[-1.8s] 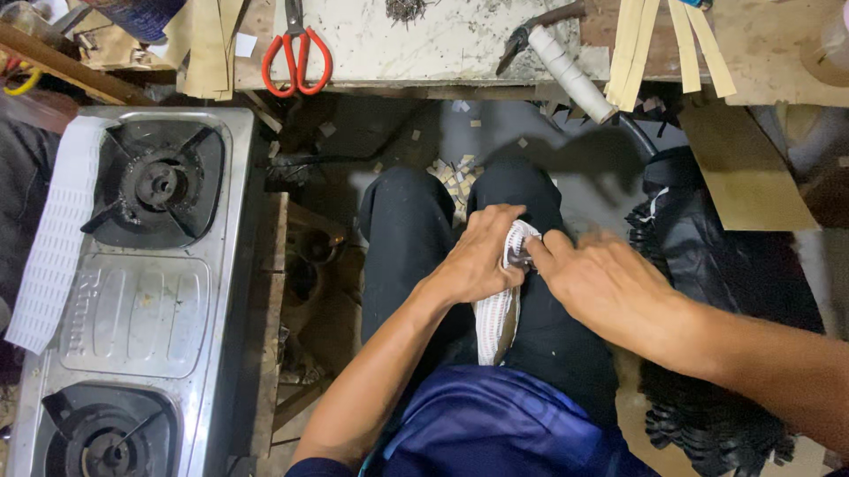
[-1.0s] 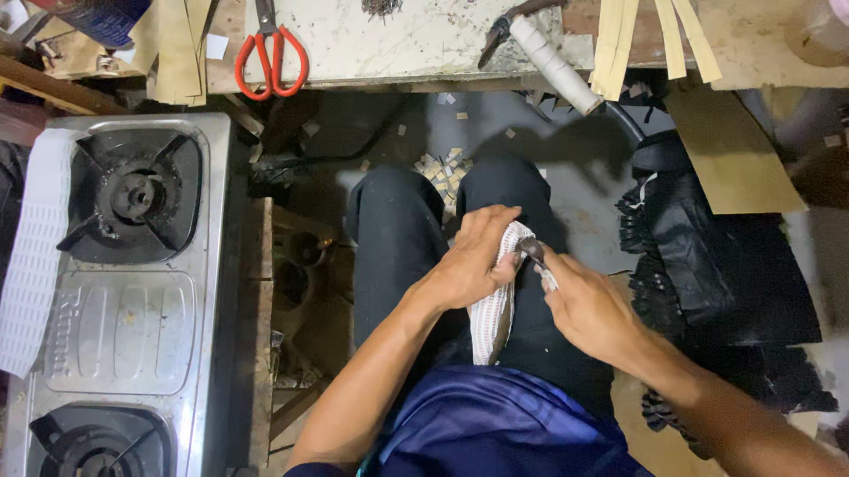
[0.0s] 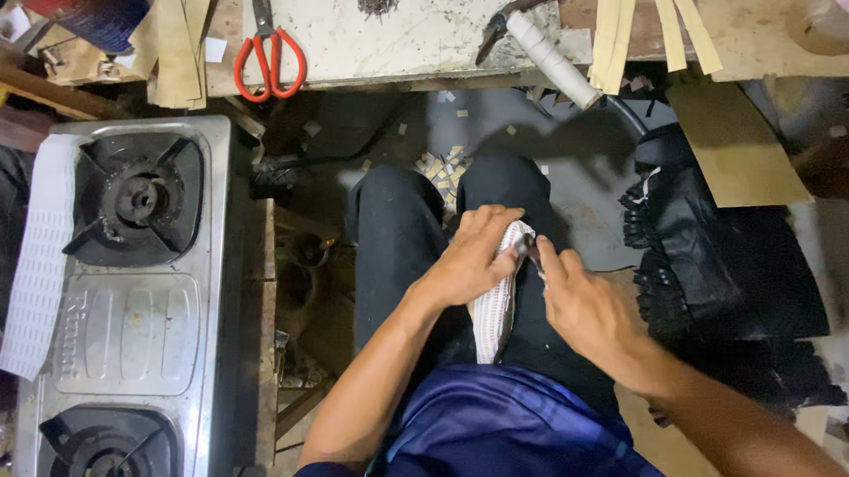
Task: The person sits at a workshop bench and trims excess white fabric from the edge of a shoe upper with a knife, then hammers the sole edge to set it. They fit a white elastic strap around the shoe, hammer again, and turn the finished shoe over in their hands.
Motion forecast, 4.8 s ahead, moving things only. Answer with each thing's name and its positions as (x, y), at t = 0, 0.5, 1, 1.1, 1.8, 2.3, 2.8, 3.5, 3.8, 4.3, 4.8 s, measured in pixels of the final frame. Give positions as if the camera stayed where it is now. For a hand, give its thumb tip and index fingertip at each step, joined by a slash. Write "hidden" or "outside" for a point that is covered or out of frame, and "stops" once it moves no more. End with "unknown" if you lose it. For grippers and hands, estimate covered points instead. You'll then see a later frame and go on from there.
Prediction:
white woven shoe on a last: (494, 302) (498, 306) (489, 303) (490, 304) (507, 321) (512, 318) (502, 318) (486, 296) (481, 296) (483, 297) (494, 304)
pincers with white-wrapped handles: (533, 256) (540, 265) (514, 276) (514, 277) (556, 287) (559, 296) (544, 288) (559, 296) (516, 278) (519, 278) (529, 278)
left hand: (508, 255)/(517, 211) (512, 255)/(522, 222) (491, 251)/(500, 230) (488, 255)/(498, 232) (519, 283)/(542, 237) (520, 281)/(546, 241) (518, 261)/(528, 245) (470, 227)/(492, 227) (469, 255)/(482, 215) (475, 269)/(486, 218) (499, 270)/(515, 221)
right hand: (549, 291)/(546, 240) (548, 293)/(548, 246) (520, 299)/(524, 252) (520, 302)/(522, 252) (566, 315)/(556, 267) (566, 320)/(559, 285) (549, 308)/(541, 275) (534, 299)/(538, 293) (514, 294)/(525, 306) (521, 296)/(522, 292) (558, 305)/(537, 261)

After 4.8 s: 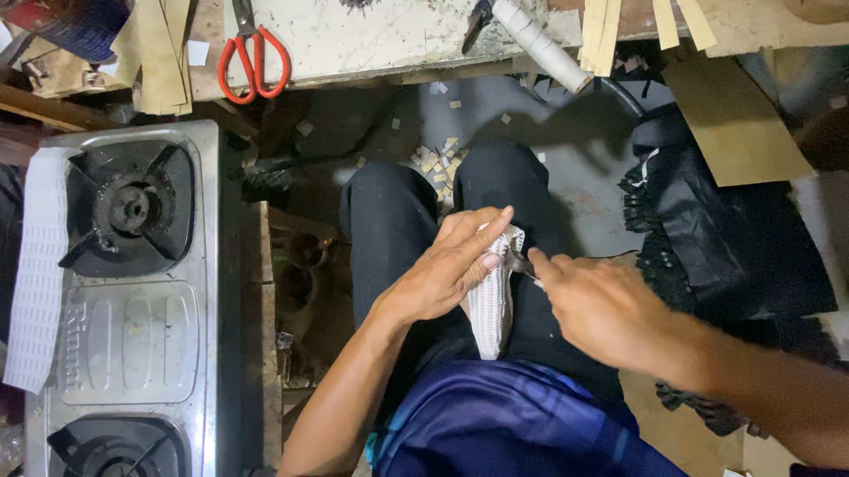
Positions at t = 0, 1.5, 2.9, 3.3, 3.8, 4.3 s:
white woven shoe on a last: (491, 297) (494, 293) (487, 289) (487, 290) (433, 220) (430, 239)
pincers with white-wrapped handles: (527, 269) (527, 268) (602, 322) (532, 273) (468, 240) (478, 266)
left hand: (494, 262)/(509, 212) (503, 288)/(518, 213) (469, 218)/(491, 217) (466, 215)/(485, 214) (410, 221)/(408, 190) (437, 269)/(429, 240)
right hand: (557, 295)/(534, 251) (570, 280)/(529, 238) (543, 306)/(543, 283) (527, 286)/(528, 283) (466, 265)/(472, 270) (487, 289)/(470, 255)

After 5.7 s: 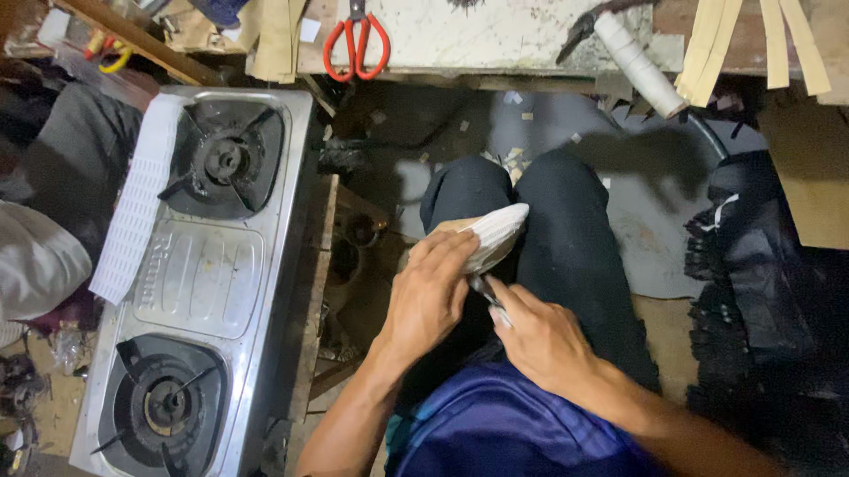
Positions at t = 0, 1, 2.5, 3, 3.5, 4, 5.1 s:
white woven shoe on a last: (486, 238) (524, 218) (522, 216) (524, 218) (522, 219) (524, 221) (525, 212)
pincers with white-wrapped handles: (490, 295) (540, 326) stops
hammer with white-wrapped handle: (630, 56) (630, 56) (623, 45) (597, 292) (544, 269) (584, 298) (523, 272)
left hand: (456, 275)/(470, 237) (481, 272)/(481, 218) (475, 258)/(476, 223) (479, 259)/(475, 215) (479, 262)/(456, 198) (485, 260)/(467, 206) (483, 245)/(466, 190)
right hand: (496, 317)/(491, 283) (499, 248)/(495, 222) (625, 73)/(639, 29) (568, 310)/(574, 298) (547, 309)/(560, 258) (545, 305)/(558, 257) (516, 282)/(514, 244)

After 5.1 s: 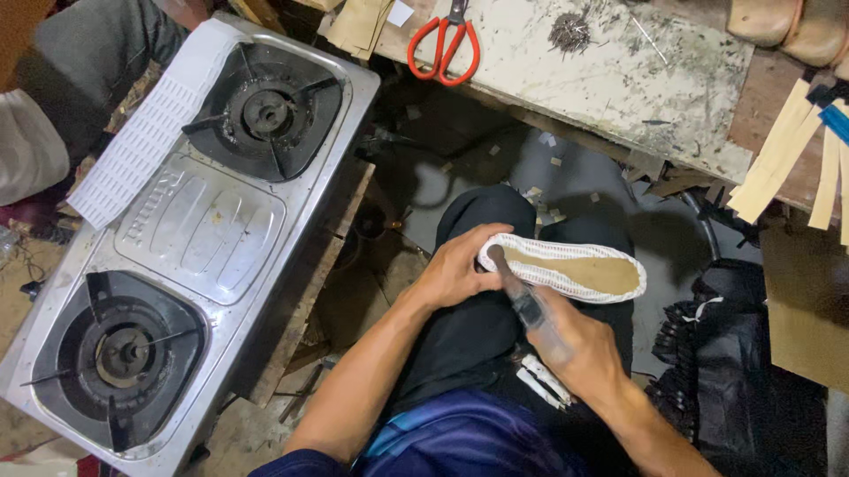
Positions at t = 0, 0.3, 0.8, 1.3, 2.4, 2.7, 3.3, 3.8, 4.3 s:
white woven shoe on a last: (562, 268) (561, 271) (561, 280) (553, 279) (546, 278) (548, 308) (554, 352) (474, 231) (435, 219)
hammer with white-wrapped handle: (544, 325) (605, 400) (556, 318) (566, 315) (740, 366) (715, 262) (710, 137) stops
left hand: (509, 286)/(510, 226) (511, 290)/(509, 232) (508, 301)/(505, 243) (502, 303)/(500, 246) (495, 300)/(488, 246) (488, 318)/(491, 289) (505, 377)/(529, 334) (463, 263)/(453, 229) (431, 269)/(409, 232)
right hand: (534, 333)/(544, 296) (551, 373)/(557, 339) (539, 344)/(549, 310) (561, 348)/(572, 327) (679, 353)/(683, 332) (674, 288)/(704, 261) (688, 182)/(715, 144) (495, 368)/(503, 364) (492, 337)/(494, 327)

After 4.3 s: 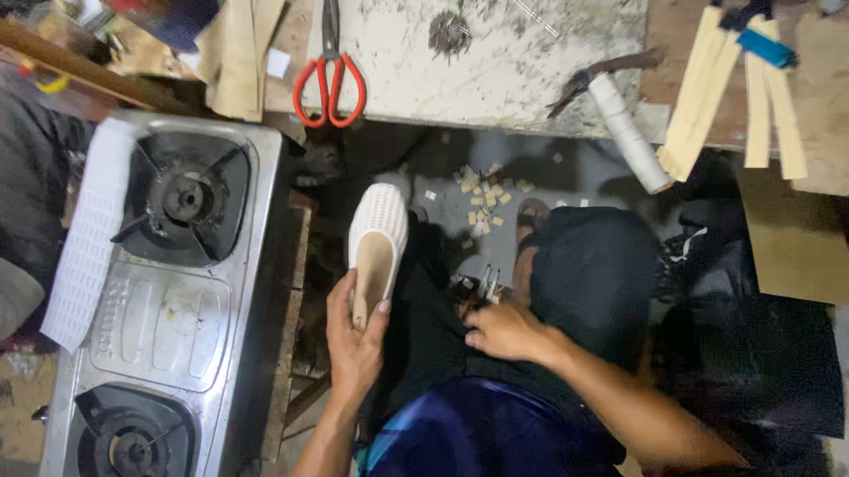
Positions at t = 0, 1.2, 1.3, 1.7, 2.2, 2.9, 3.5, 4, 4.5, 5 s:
white woven shoe on a last: (375, 254) hidden hidden (388, 265) (457, 269) (553, 325) stops
pincers with white-wrapped handles: (488, 285) hidden hidden (500, 89) (501, 81) stops
white strap with buckle and black tip: (784, 113) (784, 113) (784, 113) (784, 113) (784, 113) (796, 76) (514, 293) (539, 329) (565, 324) (541, 319)
right hand: (470, 342)/(473, 329) (462, 263)/(465, 255) (459, 245)/(460, 235) (517, 101)/(523, 78) (585, 97)/(592, 77) (824, 91)/(836, 62) (588, 317)/(572, 303) (559, 335)/(550, 315) (634, 308)/(624, 294) (613, 327)/(592, 322)

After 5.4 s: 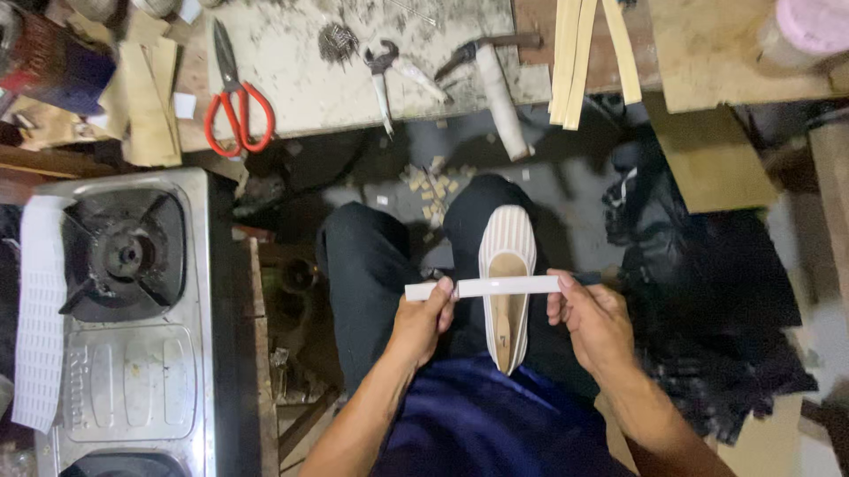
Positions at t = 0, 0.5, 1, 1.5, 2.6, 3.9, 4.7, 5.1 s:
white woven shoe on a last: (507, 290) (507, 290) (507, 290) (469, 299) (404, 354) (425, 334) (514, 260) (486, 248)
white strap with buckle and black tip: (491, 286) (508, 293) (506, 297) (464, 318) (410, 404) (421, 384) (514, 287) hidden
left hand: (448, 283)/(452, 302) (467, 298)/(470, 308) (474, 300)/(479, 309) (450, 315)/(455, 306) (404, 353)/(428, 352) (417, 329)/(425, 337) (475, 279)/(491, 266) (453, 290)/(435, 243)
right hand: (567, 280)/(549, 279) (560, 305)/(556, 304) (542, 313)/(542, 313) (501, 329)/(502, 327) (458, 390)/(459, 384) (472, 378)/(468, 354) (529, 311)/(506, 265) (494, 308)/(496, 278)

